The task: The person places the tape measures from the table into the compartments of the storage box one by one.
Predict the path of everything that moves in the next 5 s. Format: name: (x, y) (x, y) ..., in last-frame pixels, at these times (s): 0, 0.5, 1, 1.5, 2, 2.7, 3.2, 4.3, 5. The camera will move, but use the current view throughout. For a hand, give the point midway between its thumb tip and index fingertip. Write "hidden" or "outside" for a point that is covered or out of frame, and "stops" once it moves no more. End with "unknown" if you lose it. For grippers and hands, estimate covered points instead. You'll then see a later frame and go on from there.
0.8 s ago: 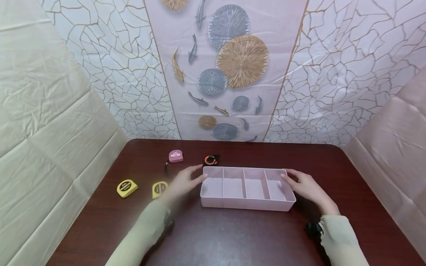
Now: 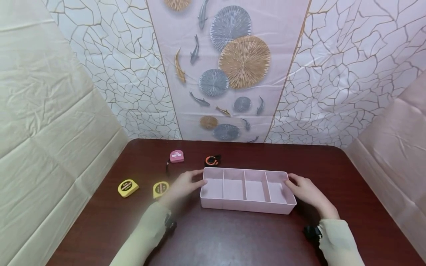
left hand: (209, 175) (209, 175) (208, 176) (208, 176) (204, 173) (186, 170) (171, 166) (144, 170) (141, 177)

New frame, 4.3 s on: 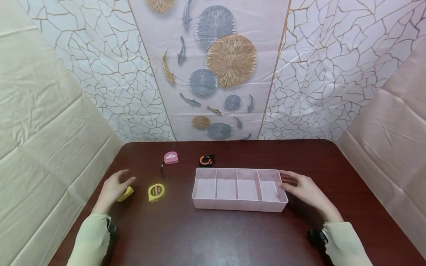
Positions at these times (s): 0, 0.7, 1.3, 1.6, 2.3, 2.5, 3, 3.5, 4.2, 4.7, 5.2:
yellow tape measure with black label: (125, 193) (125, 192) (124, 192) (125, 192) (123, 192) (123, 192) (123, 192) (125, 190) (126, 185) (121, 178) (117, 175)
left hand: (137, 173) (135, 180) (136, 184) (136, 185) (131, 190) (130, 190) (130, 190) (132, 189) (133, 184) (131, 177) (126, 173)

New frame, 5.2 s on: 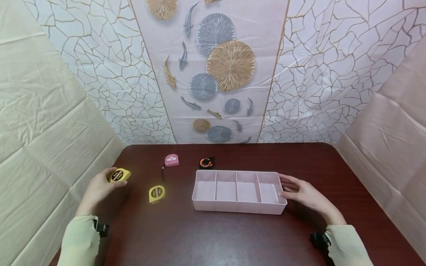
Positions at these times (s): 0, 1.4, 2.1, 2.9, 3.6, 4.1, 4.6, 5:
yellow tape measure with black label: (119, 176) (115, 169) (122, 162) (130, 141) (144, 123) (156, 116) (175, 111) (188, 109)
left hand: (127, 174) (124, 167) (131, 160) (139, 141) (153, 124) (164, 117) (182, 112) (195, 110)

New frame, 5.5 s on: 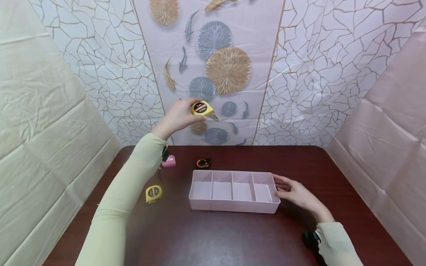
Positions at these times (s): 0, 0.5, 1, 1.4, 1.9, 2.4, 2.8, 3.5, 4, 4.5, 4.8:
yellow tape measure with black label: (202, 109) (218, 103) (228, 97) (237, 97) (255, 99) (270, 104) (275, 113) (273, 131) (271, 145) (271, 154) (271, 158)
left hand: (209, 110) (225, 104) (235, 100) (244, 99) (261, 101) (276, 106) (281, 115) (280, 133) (278, 146) (278, 155) (277, 159)

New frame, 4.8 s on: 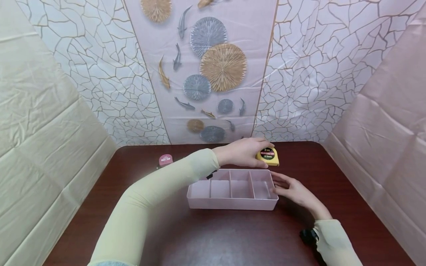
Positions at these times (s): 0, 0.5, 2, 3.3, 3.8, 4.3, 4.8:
yellow tape measure with black label: (268, 156) (268, 164) (264, 178) (264, 179) (265, 179) (265, 179) (261, 187)
left hand: (274, 156) (274, 164) (269, 178) stops

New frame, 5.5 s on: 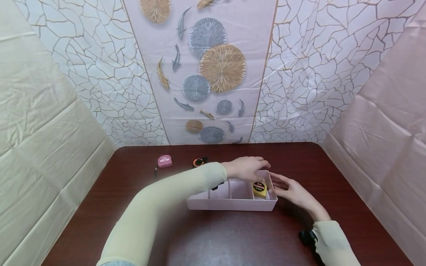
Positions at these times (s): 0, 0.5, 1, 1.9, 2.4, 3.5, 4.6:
left hand: (271, 173) (263, 163) (257, 159) (245, 155) (236, 151) (208, 142) (186, 143)

